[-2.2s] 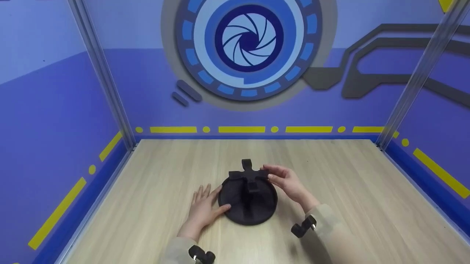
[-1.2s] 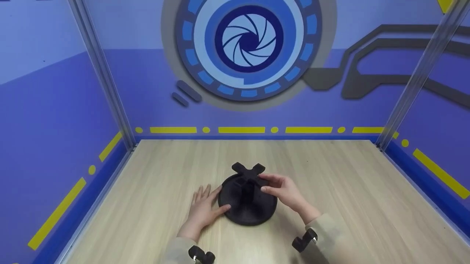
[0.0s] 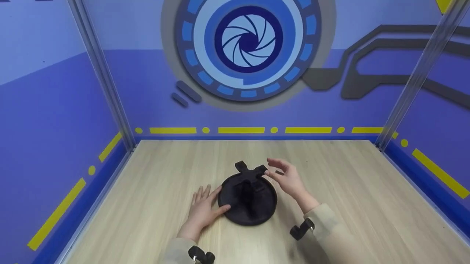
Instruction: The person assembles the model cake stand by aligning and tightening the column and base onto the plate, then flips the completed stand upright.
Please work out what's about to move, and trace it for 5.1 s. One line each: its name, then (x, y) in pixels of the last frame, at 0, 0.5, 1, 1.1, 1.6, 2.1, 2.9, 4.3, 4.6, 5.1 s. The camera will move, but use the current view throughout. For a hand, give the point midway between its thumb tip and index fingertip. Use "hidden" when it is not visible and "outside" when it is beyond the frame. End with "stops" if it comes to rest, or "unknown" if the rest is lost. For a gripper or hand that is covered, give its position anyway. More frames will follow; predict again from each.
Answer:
right hand: (268, 168) (264, 169) (266, 175) (267, 177) (265, 183) (261, 186) (256, 189) (266, 172) (265, 174) (267, 180)

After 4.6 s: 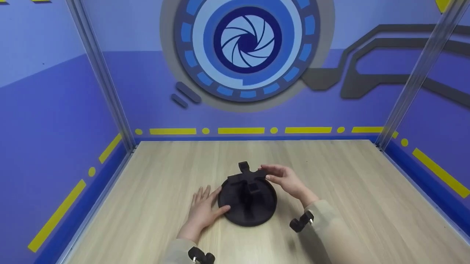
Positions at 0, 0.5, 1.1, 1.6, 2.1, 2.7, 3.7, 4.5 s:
right hand: (265, 174) (267, 180) (263, 185) (262, 186) (258, 190) (255, 192) (270, 172) (267, 176)

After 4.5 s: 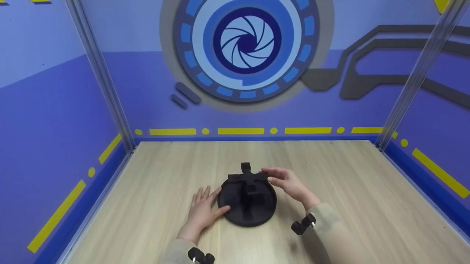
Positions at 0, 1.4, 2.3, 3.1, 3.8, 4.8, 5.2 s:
right hand: (266, 176) (262, 186) (256, 190) (258, 189) (267, 172) (266, 183) (263, 186)

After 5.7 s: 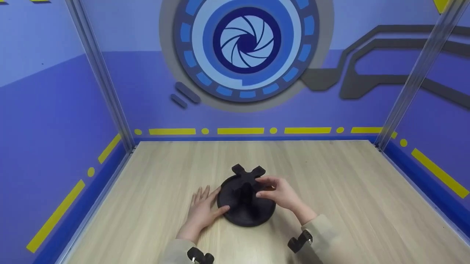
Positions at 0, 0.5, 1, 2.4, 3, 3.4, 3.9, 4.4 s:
right hand: (258, 189) (254, 192) (254, 192) (266, 180) (262, 186) stops

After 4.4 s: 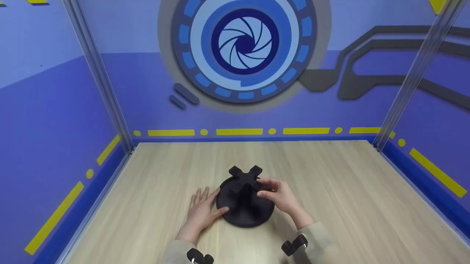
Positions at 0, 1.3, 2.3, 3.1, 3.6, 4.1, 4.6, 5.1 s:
black cross-shaped base with column: (246, 177) (246, 178) (246, 178) (243, 175) (250, 165) (246, 155) (246, 152) hidden
round black plate: (245, 202) (245, 202) (246, 202) (244, 201) (246, 192) (246, 186) (248, 179) (250, 177)
left hand: (226, 201) (226, 201) (227, 207) (226, 205) (224, 194) (221, 187) (223, 183) (223, 179)
right hand: (260, 188) (271, 194) (271, 205) (270, 202) (272, 197) (274, 189) (281, 183) (283, 177)

